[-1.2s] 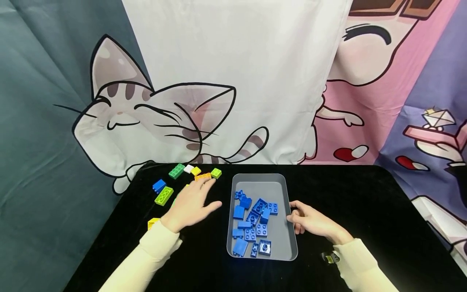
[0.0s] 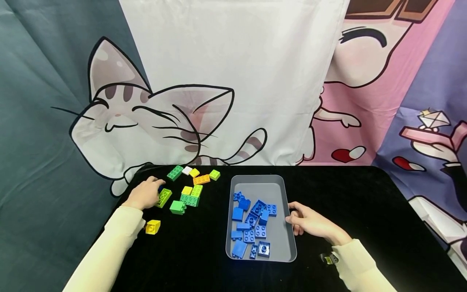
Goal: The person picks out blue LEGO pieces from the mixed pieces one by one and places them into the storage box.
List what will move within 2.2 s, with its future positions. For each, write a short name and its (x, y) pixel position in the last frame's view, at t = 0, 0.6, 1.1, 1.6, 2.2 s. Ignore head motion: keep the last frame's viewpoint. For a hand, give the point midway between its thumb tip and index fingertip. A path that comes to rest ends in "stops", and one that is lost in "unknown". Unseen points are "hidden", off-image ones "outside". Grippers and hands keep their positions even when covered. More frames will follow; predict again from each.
blue LEGO brick: hidden (163, 182) (196, 176) (233, 183) (253, 193)
left hand: (158, 189) (161, 181) (194, 175) (234, 181) (255, 191)

